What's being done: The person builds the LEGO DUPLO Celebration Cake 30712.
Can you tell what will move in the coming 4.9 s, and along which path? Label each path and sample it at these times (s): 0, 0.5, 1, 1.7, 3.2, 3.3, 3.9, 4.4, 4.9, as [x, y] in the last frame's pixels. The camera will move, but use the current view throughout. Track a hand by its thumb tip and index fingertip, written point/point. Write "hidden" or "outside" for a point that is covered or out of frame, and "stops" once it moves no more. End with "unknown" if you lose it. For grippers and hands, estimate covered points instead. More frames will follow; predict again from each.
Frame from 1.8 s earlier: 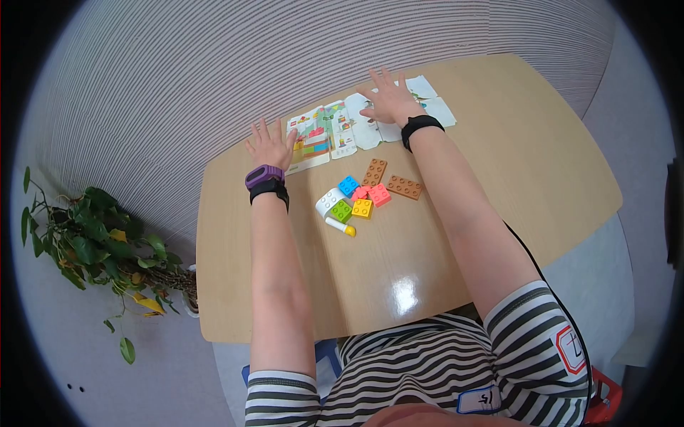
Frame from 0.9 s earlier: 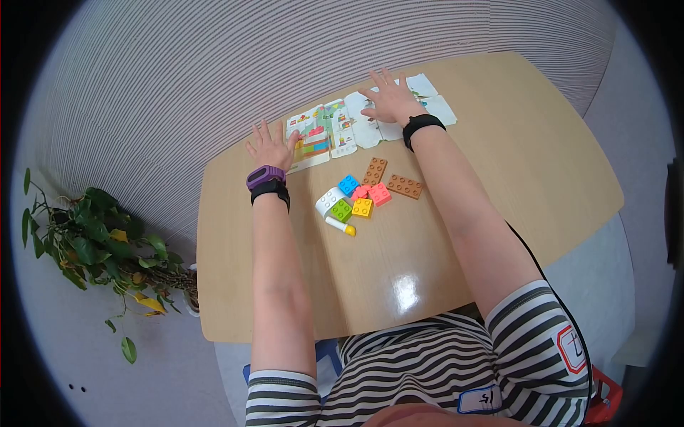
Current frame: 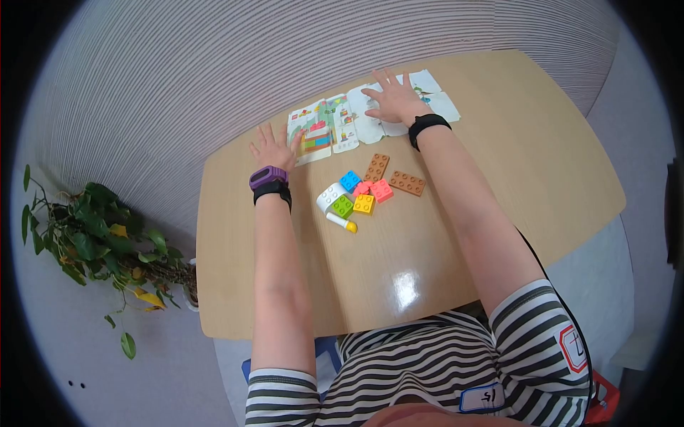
brown 2x4 DUPLO plate: [407, 183] [407, 183] [407, 183] [413, 196] [367, 217] stops
blue 2x2 DUPLO brick: [351, 180] [351, 180] [351, 180] [351, 180] [375, 203] [374, 207] [371, 215] stops
left hand: [300, 135]/[282, 126] [305, 137]/[290, 128] [330, 207]/[326, 177] [375, 225]/[376, 200] [360, 227]/[354, 214] [360, 227]/[352, 213] [362, 231]/[356, 210] [358, 228]/[352, 214] [363, 229]/[357, 210]
right hand: [368, 112]/[365, 90] [368, 111]/[361, 87] [421, 166]/[396, 146] [426, 195]/[417, 188] [378, 211]/[361, 196] [377, 213]/[361, 198] [375, 219]/[365, 209] [379, 202]/[362, 192] [383, 191]/[376, 177]

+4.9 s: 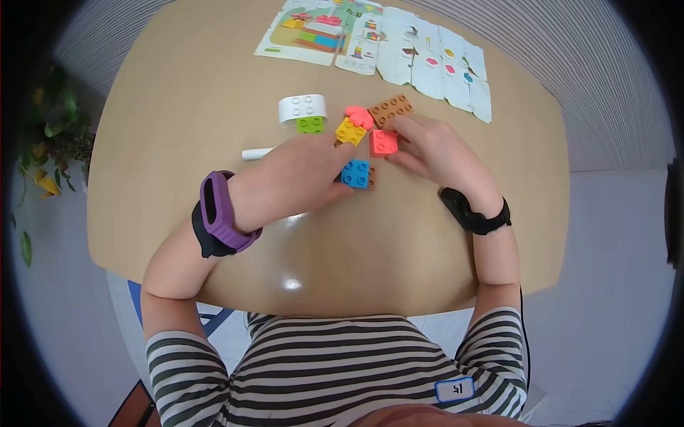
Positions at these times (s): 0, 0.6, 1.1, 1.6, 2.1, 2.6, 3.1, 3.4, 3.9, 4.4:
coral 2x2 DUPLO brick: [384, 142] [395, 148] [400, 142] [364, 163] [359, 171] [357, 173] [369, 160] stops
lime green 2x2 DUPLO brick: [310, 125] [310, 125] [310, 125] [310, 125] [310, 125] [310, 125] [310, 125] [310, 125] [307, 136] [313, 142]
left hand: [340, 191]/[341, 159] [341, 189]/[342, 159] [340, 189]/[341, 160] [338, 189]/[337, 160] [340, 187]/[334, 164] [344, 185]/[334, 165] [334, 184]/[344, 151] [332, 185]/[345, 149] [293, 146]/[292, 125] [297, 159]/[308, 130]
right hand: [391, 155]/[392, 131] [410, 154]/[393, 140] [409, 155]/[398, 128] [379, 180]/[363, 148] [371, 185]/[359, 158] [370, 190]/[361, 165] [383, 175]/[394, 167] [379, 176]/[391, 165] [418, 141]/[402, 118] [410, 150]/[393, 125]

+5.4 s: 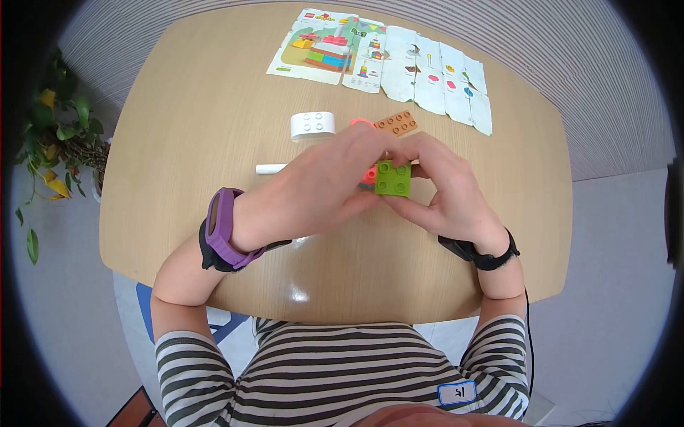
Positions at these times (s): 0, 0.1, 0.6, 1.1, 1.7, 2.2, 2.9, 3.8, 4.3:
lime green 2x2 DUPLO brick: [392, 178] [410, 161] [388, 168] [383, 178] [383, 175] [383, 175] [383, 175] hidden hidden
yellow 2x2 DUPLO brick: [357, 145] [357, 145] [357, 145] [357, 145] [357, 145] [357, 143] [381, 147] [386, 164] [386, 169]
left hand: [377, 200]/[395, 152] [369, 192]/[386, 148] [364, 190]/[372, 154] [366, 194]/[369, 165] [340, 164]/[344, 138] [340, 170]/[348, 162] [372, 170]/[387, 125] [376, 187]/[385, 141] [373, 187]/[381, 150]
right hand: [392, 194]/[394, 159] [401, 181]/[410, 150] [394, 186]/[399, 165] [387, 200]/[385, 176] [405, 179]/[411, 154] [407, 176]/[412, 155] [397, 176]/[399, 134] [392, 181]/[398, 150] [392, 189]/[390, 161]

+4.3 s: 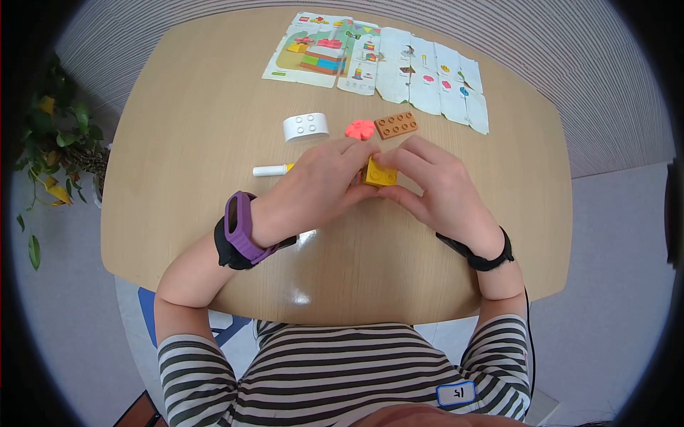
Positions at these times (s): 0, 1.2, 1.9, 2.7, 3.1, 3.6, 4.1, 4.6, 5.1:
white toy candle with yellow flame: [275, 171] [275, 171] [291, 175] [420, 157] [406, 156] [399, 158] stops
left hand: [369, 190]/[375, 152] [374, 190]/[375, 154] [277, 177]/[282, 167] [375, 186]/[384, 137] [376, 184]/[385, 147] [378, 186]/[384, 156] stops
right hand: [387, 192]/[384, 163] [391, 192]/[385, 169] [396, 184]/[390, 157] [419, 166]/[426, 143] [407, 159]/[412, 138] [395, 165]/[389, 132] [393, 167]/[386, 128] stops

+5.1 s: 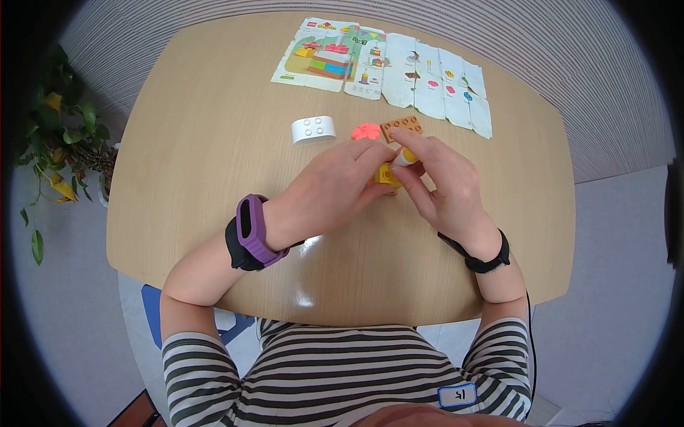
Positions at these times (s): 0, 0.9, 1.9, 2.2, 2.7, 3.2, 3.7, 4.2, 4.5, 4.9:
brown 2x4 DUPLO plate: hidden [364, 195] [364, 195] [364, 195] [364, 195] [364, 195] [364, 195] [364, 198] [362, 185] [348, 160]
brown 2x4 DUPLO plate: [402, 127] [402, 127] [402, 127] [402, 127] [402, 127] [401, 130] [413, 194] [378, 231] [376, 214] [357, 183]
yellow 2x2 DUPLO brick: [389, 175] [392, 170] [384, 180] [375, 191] [380, 184] [380, 184] [380, 184] [380, 184] [379, 172] [358, 138]
white toy candle with yellow flame: [404, 158] [409, 157] [404, 172] [396, 184] [394, 174] [394, 174] [394, 174] [393, 171] [394, 158] [366, 117]
white rounded DUPLO brick: [313, 129] [313, 129] [313, 129] [313, 129] [313, 129] [319, 126] [322, 161] [351, 166] [346, 159] [317, 169]
left hand: [382, 189]/[391, 156] [378, 187]/[384, 142] [380, 198]/[375, 166] [381, 206]/[380, 174] [377, 207]/[382, 162] [316, 158]/[312, 140] [313, 207]/[300, 191] [349, 207]/[341, 190] [343, 201]/[335, 183] [308, 207]/[301, 193]
right hand: [397, 169]/[392, 131] [408, 168]/[404, 123] [388, 187]/[385, 160] [387, 196]/[382, 170] [404, 188]/[397, 146] [420, 161]/[403, 132] [426, 196]/[417, 188] [387, 238]/[386, 230] [383, 221]/[381, 212] [385, 201]/[373, 183]

